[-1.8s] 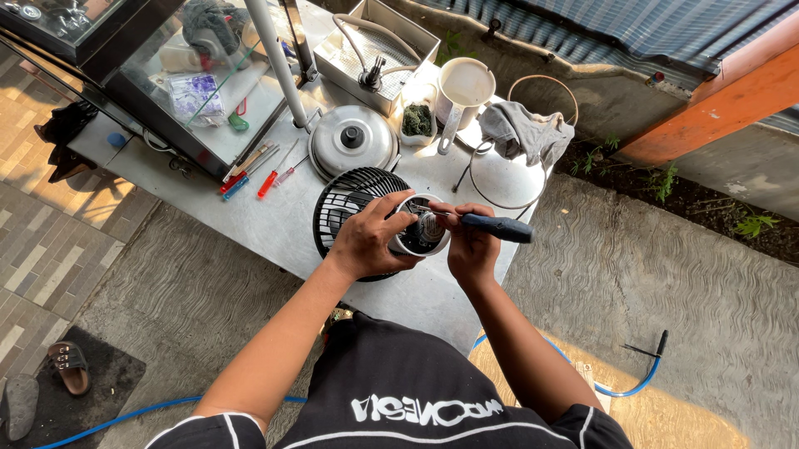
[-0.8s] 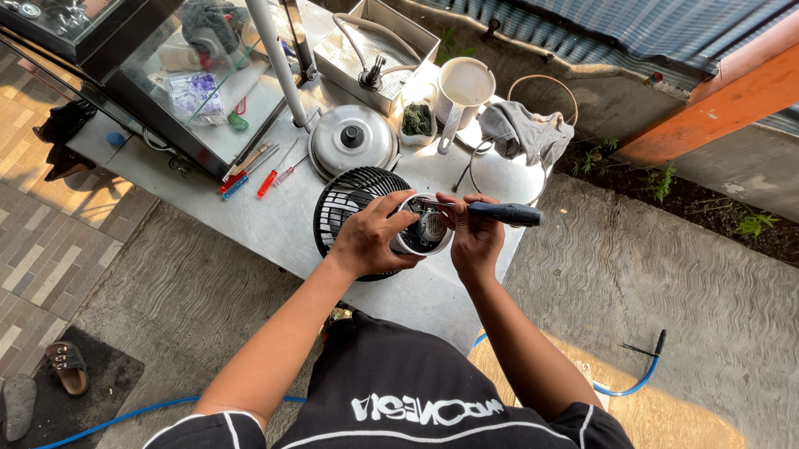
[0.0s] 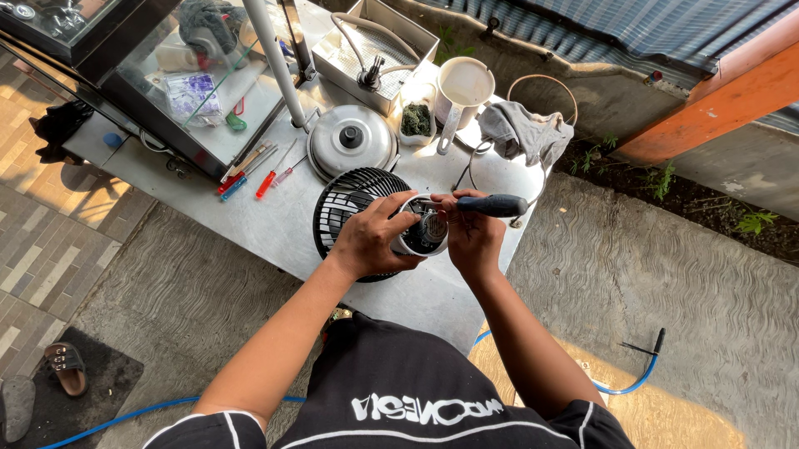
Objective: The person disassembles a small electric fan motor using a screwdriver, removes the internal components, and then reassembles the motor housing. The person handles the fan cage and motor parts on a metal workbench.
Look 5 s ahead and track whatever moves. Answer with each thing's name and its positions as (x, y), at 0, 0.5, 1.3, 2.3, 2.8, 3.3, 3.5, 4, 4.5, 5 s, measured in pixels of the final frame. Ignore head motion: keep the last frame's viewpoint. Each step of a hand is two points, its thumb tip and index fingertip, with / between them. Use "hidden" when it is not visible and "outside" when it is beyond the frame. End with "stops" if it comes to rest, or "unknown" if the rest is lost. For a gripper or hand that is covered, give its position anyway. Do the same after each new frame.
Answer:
dark-handled screwdriver: (476, 205) (458, 176) (468, 169) (457, 198) (436, 208) (401, 201) (395, 199) (363, 201) (348, 195) (372, 200)
small fan with white motor housing and black cage: (381, 226) (380, 225) (380, 223) (367, 230) (357, 230) (351, 231) (351, 231) (336, 231) stops
left hand: (423, 256)/(415, 219) (420, 255)/(415, 221) (414, 257)/(416, 217) (390, 267)/(397, 230) (375, 269)/(387, 232) (368, 273)/(381, 236) (367, 273)/(380, 236) (344, 267)/(354, 229) (345, 273)/(357, 234) (357, 274)/(367, 236)
right hand: (447, 204)/(455, 194) (427, 189)/(462, 161) (450, 176)/(452, 164) (438, 190)/(491, 175) (439, 202)/(461, 178) (397, 203)/(411, 173) (402, 201)/(415, 170) (373, 209)/(375, 182) (348, 204)/(347, 176) (363, 209)/(371, 178)

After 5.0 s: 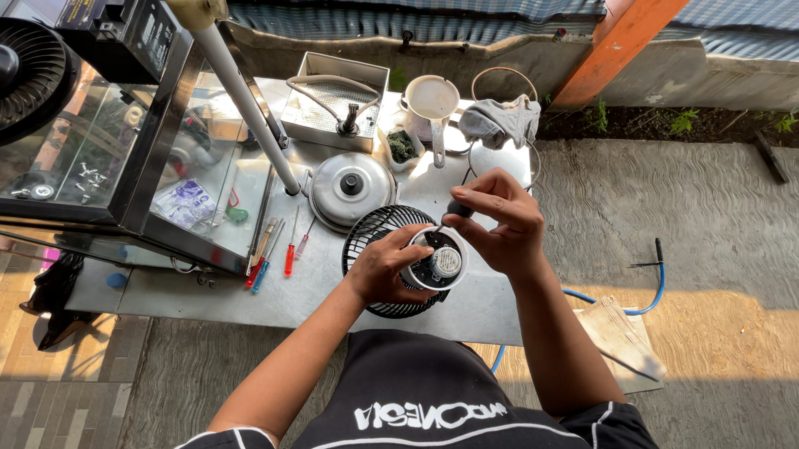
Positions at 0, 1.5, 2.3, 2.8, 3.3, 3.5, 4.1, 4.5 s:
dark-handled screwdriver: (456, 211) (475, 217) (470, 215) (473, 213) (472, 209) (471, 210) (473, 206) (485, 212)
left hand: (433, 290)/(431, 251) (443, 289)/(440, 251) (442, 288)/(438, 251) (444, 289)/(443, 252) (443, 290)/(441, 250) (444, 288)/(441, 249) stops
right hand: (445, 223)/(452, 191) (467, 235)/(480, 195) (473, 230)/(469, 195) (464, 228)/(471, 190) (468, 222)/(469, 187) (466, 223)/(470, 187) (464, 220)/(471, 183) (481, 222)/(490, 187)

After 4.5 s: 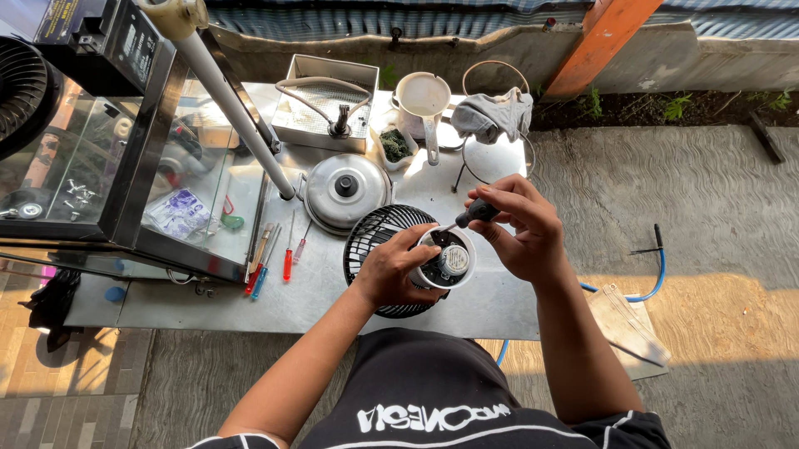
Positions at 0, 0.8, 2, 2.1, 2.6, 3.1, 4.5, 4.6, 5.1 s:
dark-handled screwdriver: (471, 216) (510, 213) (491, 229) stops
small fan with white motor housing and black cage: (407, 259) (442, 248) (430, 253) stops
left hand: (442, 289)/(437, 251) (481, 268)/(480, 223) (474, 284)/(441, 273) (451, 290)/(432, 296) (326, 392)/(320, 398) outside (38, 210)/(25, 208) (40, 207)/(27, 204) (28, 209)/(23, 210)
right hand: (468, 225)/(475, 190) (523, 217)/(533, 214) (526, 213)/(526, 210) (525, 228)/(524, 223) (388, 327)/(362, 341) (263, 396)/(238, 409) (97, 203)/(67, 193) (97, 202)/(71, 192) (82, 218)/(56, 198)

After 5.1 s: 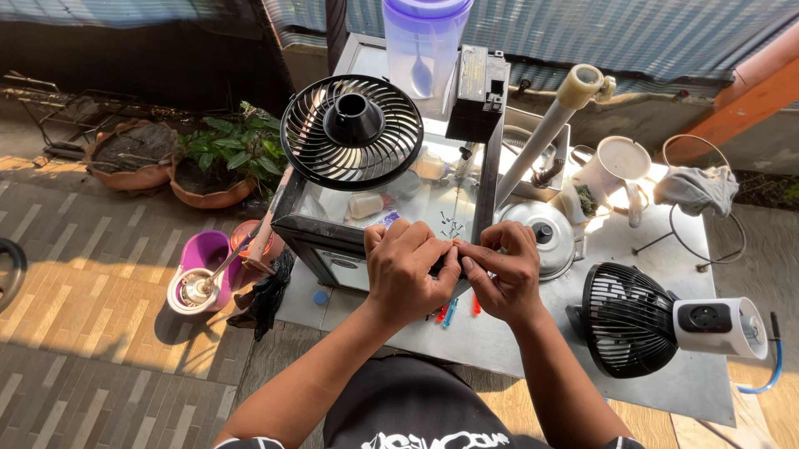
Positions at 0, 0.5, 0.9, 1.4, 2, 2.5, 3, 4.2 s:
dark-handled screwdriver: (674, 301) (674, 301) (674, 301) (674, 301) (674, 301) (674, 301) (674, 301) outside
small screw: (453, 243) (491, 268) (584, 338) (735, 437) outside outside outside outside
left hand: (454, 250)/(450, 250) (482, 274)/(486, 269) (569, 341)/(592, 340) (735, 443)/(756, 445) outside outside outside outside
right hand: (468, 260)/(459, 241) (494, 285)/(496, 266) (578, 344)/(578, 335) (722, 438)/(710, 432) outside outside (796, 323)/(775, 298) outside

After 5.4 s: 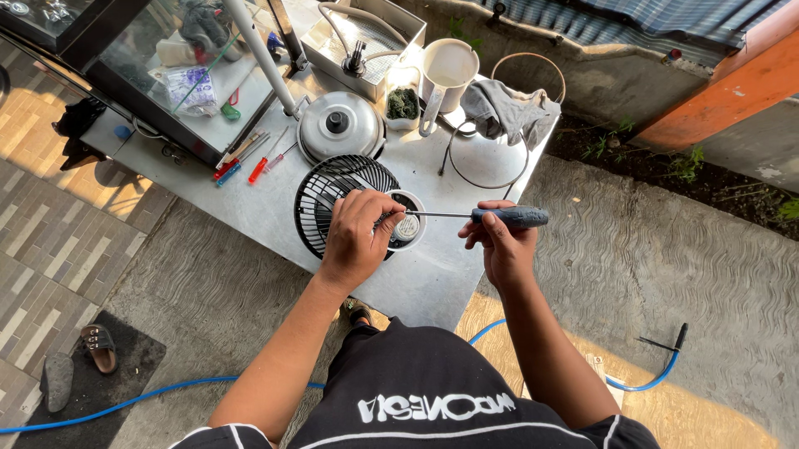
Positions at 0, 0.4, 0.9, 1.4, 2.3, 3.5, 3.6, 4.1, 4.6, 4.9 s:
dark-handled screwdriver: (492, 216) (509, 223) (476, 233) (463, 231) (451, 227) stops
small screw: (407, 212) (431, 212) (424, 228) (420, 232) hidden hidden hidden hidden hidden hidden
left hand: (406, 215)/(398, 214) (426, 254)/(404, 193) (407, 253)/(394, 214) (411, 258)/(396, 220) (408, 251)/(400, 214) stops
right hand: (491, 214)/(484, 206) (502, 215)/(497, 209) (457, 232)/(461, 226) (443, 233)/(450, 225) (461, 238)/(468, 211) (474, 237)/(483, 204) (465, 239)/(478, 207) (475, 235)/(487, 200) (467, 243)/(479, 208) (473, 241)/(485, 207)

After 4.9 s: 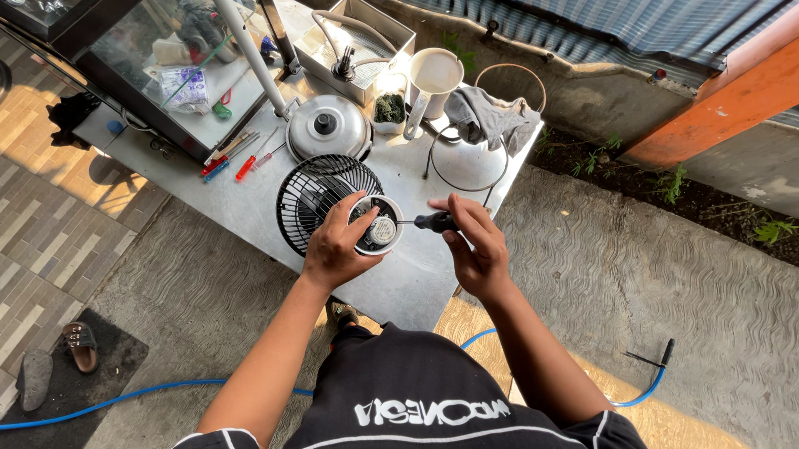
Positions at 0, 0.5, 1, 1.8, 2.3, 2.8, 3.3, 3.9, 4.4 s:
dark-handled screwdriver: (429, 222) (432, 220) (431, 219) (435, 221) (420, 225) (424, 218) (432, 228) (450, 225) (460, 233)
left hand: (384, 247)/(375, 210) (385, 245)/(376, 209) (385, 246)/(376, 209) (385, 246)/(377, 209) (383, 246)/(378, 209) (380, 248)/(373, 212) (394, 261)/(369, 201) (395, 255)/(389, 193) (402, 251)/(403, 202)
right hand: (439, 236)/(449, 201) (431, 234)/(442, 202) (428, 235)/(444, 194) (430, 238)/(446, 205) (431, 244)/(418, 214) (429, 232)/(429, 198) (424, 244)/(429, 220) (474, 231)/(444, 219) (479, 243)/(455, 229)

